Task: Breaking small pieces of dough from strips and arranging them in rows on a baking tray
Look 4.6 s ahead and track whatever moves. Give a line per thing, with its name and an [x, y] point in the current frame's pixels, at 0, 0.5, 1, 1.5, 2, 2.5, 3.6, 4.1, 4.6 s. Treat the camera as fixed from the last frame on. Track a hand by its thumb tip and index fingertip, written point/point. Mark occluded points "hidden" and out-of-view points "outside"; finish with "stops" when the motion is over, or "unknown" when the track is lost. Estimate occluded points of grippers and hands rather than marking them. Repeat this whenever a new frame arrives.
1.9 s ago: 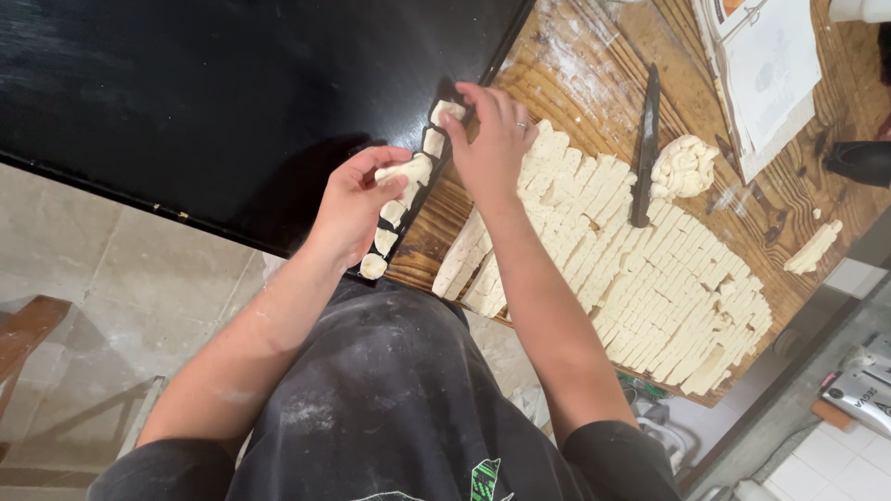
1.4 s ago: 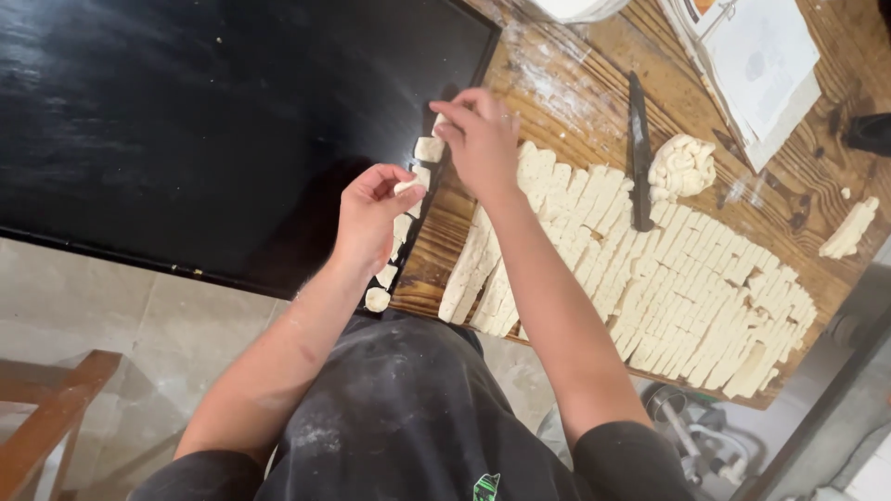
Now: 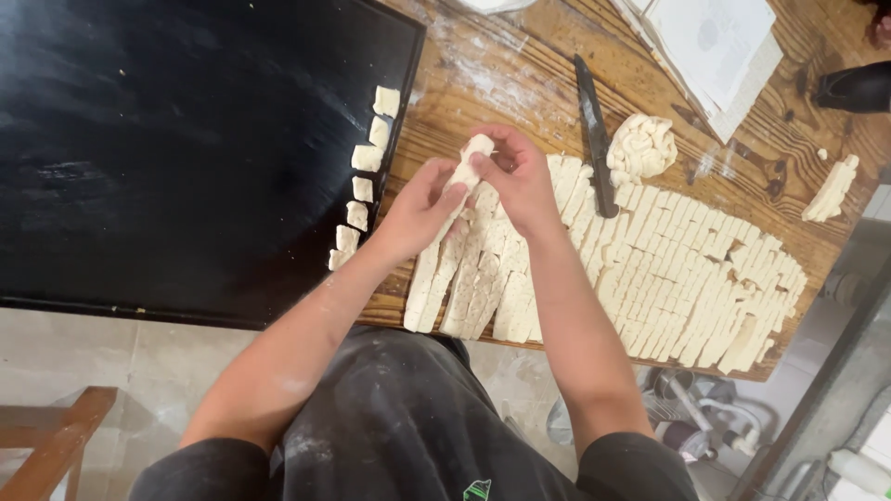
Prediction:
dough strip: [469, 167] [373, 200] [353, 196] [321, 202] [305, 290] [307, 316] stops
dough piece: hidden hidden [378, 125] [387, 28] [393, 44] stops
dough piece: hidden hidden hidden hidden [326, 250] [308, 291] stops
dough strip: hidden hidden hidden hidden hidden hidden [429, 276] [338, 317] [279, 305]
dough piece: hidden hidden hidden hidden hidden hidden hidden [378, 253] [298, 277]
left hand: [464, 186]/[462, 174] [372, 187]/[385, 166] [370, 191]/[373, 180] [323, 213]/[313, 183] [314, 293]/[301, 277] [318, 326]/[282, 310] [422, 316]/[428, 278] [338, 328]/[343, 299] [274, 321]/[274, 291]
right hand: [471, 153]/[475, 128] [397, 73]/[392, 57] [381, 118]/[373, 111] [400, 24]/[412, 8] [317, 257]/[313, 234] [297, 301]/[299, 287] [439, 273]/[438, 249] [372, 267]/[373, 245] [292, 282]/[303, 264]

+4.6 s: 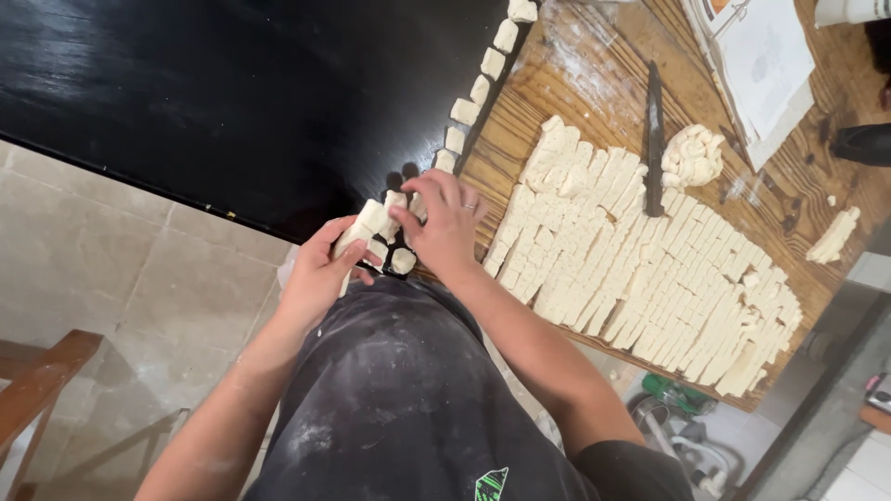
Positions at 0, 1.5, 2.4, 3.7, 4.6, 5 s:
dough strip: [362, 231] [349, 201] [391, 182] [441, 85] stops
dough strip: hidden hidden hidden hidden [543, 140] [431, 127]
left hand: [360, 242]/[360, 217] [351, 212]/[349, 181] [385, 191]/[386, 164] [443, 149]/[448, 139] [544, 150]/[542, 132] [438, 135]/[439, 114]
right hand: [392, 203]/[403, 189] [388, 182]/[394, 165] [419, 153]/[416, 130] [486, 66]/[482, 47] [559, 120]/[563, 107] [474, 59]/[473, 46]

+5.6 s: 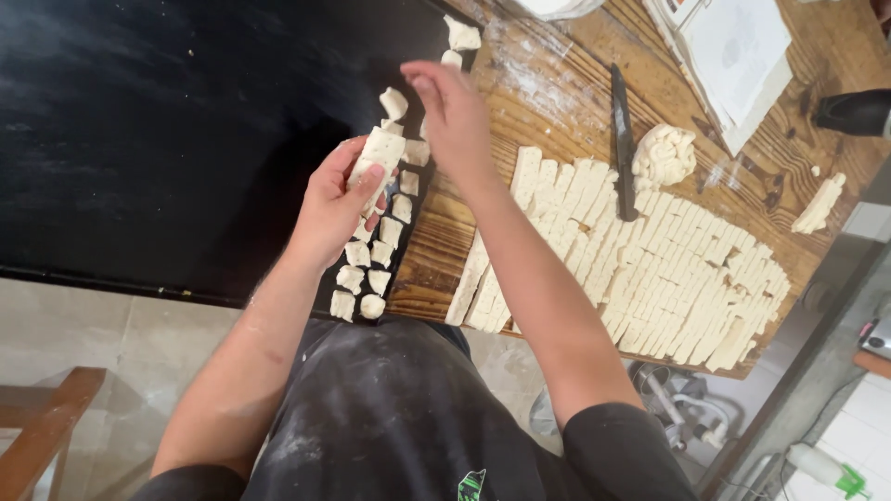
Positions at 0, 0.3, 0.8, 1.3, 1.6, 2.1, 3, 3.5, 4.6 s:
dough strip: [376, 161] [375, 169] [378, 148] [355, 156] [325, 170] [305, 287] [310, 296] stops
dough strip: [466, 283] [466, 283] [466, 283] [466, 283] [466, 283] [466, 283] [466, 283] [485, 278] [350, 285]
left hand: [381, 167]/[383, 141] [389, 165]/[392, 150] [382, 162]/[373, 135] [358, 169]/[351, 133] [334, 181]/[315, 148] [312, 294]/[301, 275] [361, 323]/[350, 295] [459, 320]/[467, 283] [355, 291]/[357, 269]
right hand: [406, 85]/[397, 74] [415, 94]/[411, 73] [387, 123]/[382, 107] [435, 23]/outside [358, 189]/[355, 172] [347, 215]/[340, 199] [495, 204]/[511, 173] [487, 268]/[505, 247] [420, 256]/[407, 242]

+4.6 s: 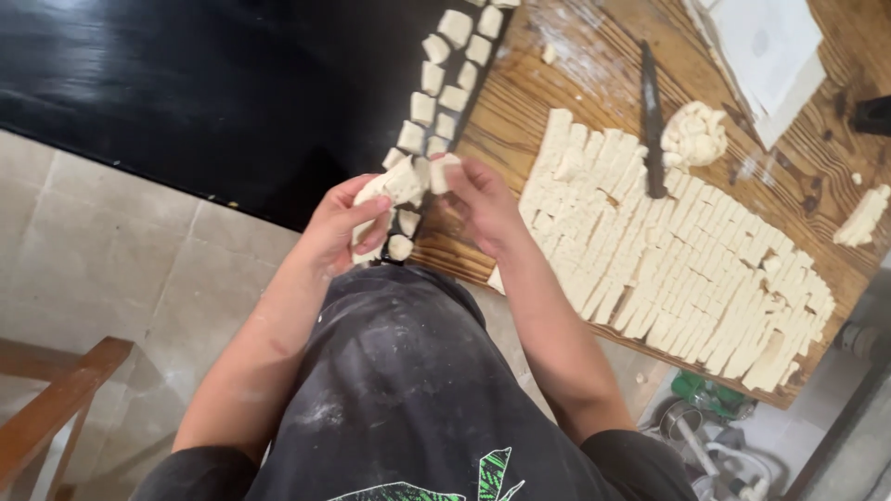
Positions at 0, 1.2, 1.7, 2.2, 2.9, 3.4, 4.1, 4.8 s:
dough strip: [383, 199] [273, 224] [301, 218] [319, 215] [317, 167] [371, 137] [372, 137] [389, 84]
dough piece: [443, 174] hidden [351, 196] stops
dough piece: hidden [327, 195] [364, 165] stops
dough piece: hidden hidden hidden hidden [401, 127] [387, 113] stops
left hand: [387, 204]/[391, 183] [278, 210]/[293, 191] [306, 212]/[313, 192] [326, 189]/[339, 181] [347, 158]/[341, 131] [372, 137]/[359, 133] [359, 138]/[367, 123] [382, 93]/[375, 70]
right hand: [451, 172]/[440, 162] [326, 190]/[328, 164] [361, 160]/[364, 142] [359, 130]/[362, 115] [386, 123]/[395, 103] [384, 103]/[382, 89] [389, 115]/[382, 87] [388, 65]/[385, 55]

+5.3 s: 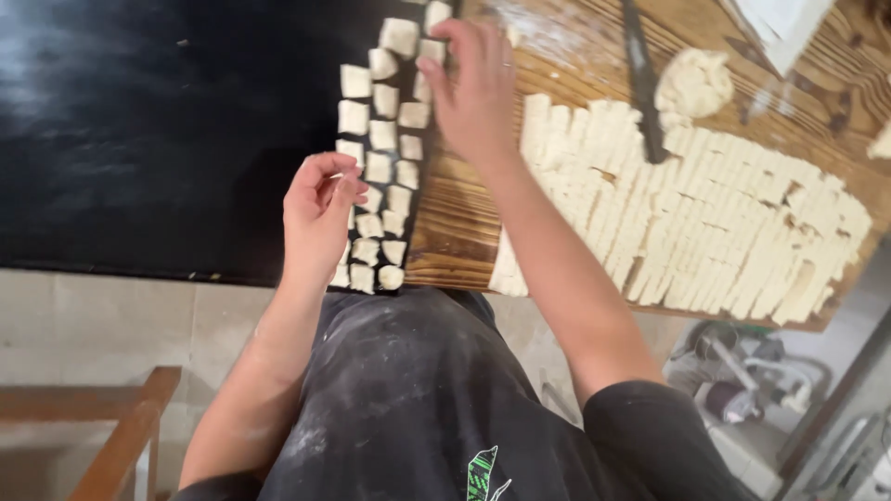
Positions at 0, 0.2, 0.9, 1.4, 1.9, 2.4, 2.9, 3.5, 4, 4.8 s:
dough strip: [535, 128] [535, 128] [567, 124] [387, 140] [349, 93] [337, 18] outside outside stops
dough piece: hidden hidden hidden [391, 52] [353, 32] stops
dough piece: hidden hidden hidden hidden [362, 38] outside stops
short dough strip: hidden hidden [487, 239] [487, 239] [487, 239] [487, 239] [487, 239] [487, 239] [495, 224] [481, 199]
left hand: [351, 171]/[354, 162] [465, 181]/[472, 165] [567, 157]/[573, 131] [395, 145]/[395, 116] [352, 82]/[341, 64] [337, 25]/[313, 4] [295, 59]/[282, 32] [290, 109]/[290, 91] [494, 266]/[487, 221] [507, 284]/[507, 246]
right hand: [429, 54]/[437, 36] [536, 122]/[541, 81] [594, 103]/[586, 97] [399, 54]/[396, 39] [352, 37]/[346, 11] [344, 3]/outside outside outside [508, 251]/[521, 196] [510, 260]/[524, 235]

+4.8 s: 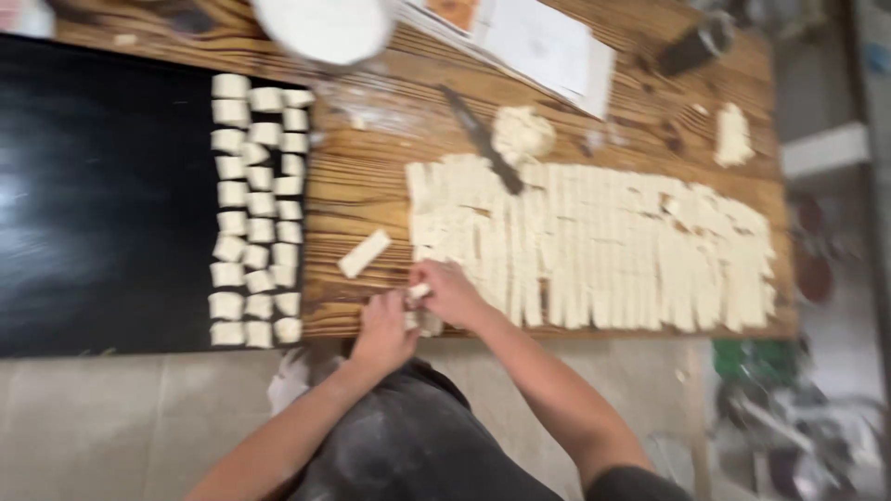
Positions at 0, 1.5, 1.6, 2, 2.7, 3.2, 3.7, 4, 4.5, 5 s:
long dough strip: [418, 292] [76, 305] [82, 308] [94, 314] [101, 313] [131, 316] [147, 333] [132, 298] [137, 275] [165, 247]
dough piece: hidden hidden hidden hidden [197, 282] [191, 306] stops
dough piece: hidden hidden hidden hidden hidden hidden hidden hidden [145, 269] [180, 217]
left hand: [418, 335]/[405, 295] [61, 281]/[81, 284] [67, 286]/[88, 288] [76, 293]/[90, 299] [83, 296]/[100, 296] [124, 317]/[137, 293] [155, 324]/[165, 308] [129, 298]/[133, 275] [138, 278]/[133, 264] [176, 254]/[165, 239]
right hand: [409, 306]/[415, 281] [174, 345]/[182, 328] [169, 344]/[177, 322] [134, 334]/[142, 305] [163, 287]/[185, 277] [164, 304]/[170, 288] [170, 272]/[173, 263] [145, 278]/[160, 268] [148, 276]/[148, 251] [187, 213]/[180, 204]

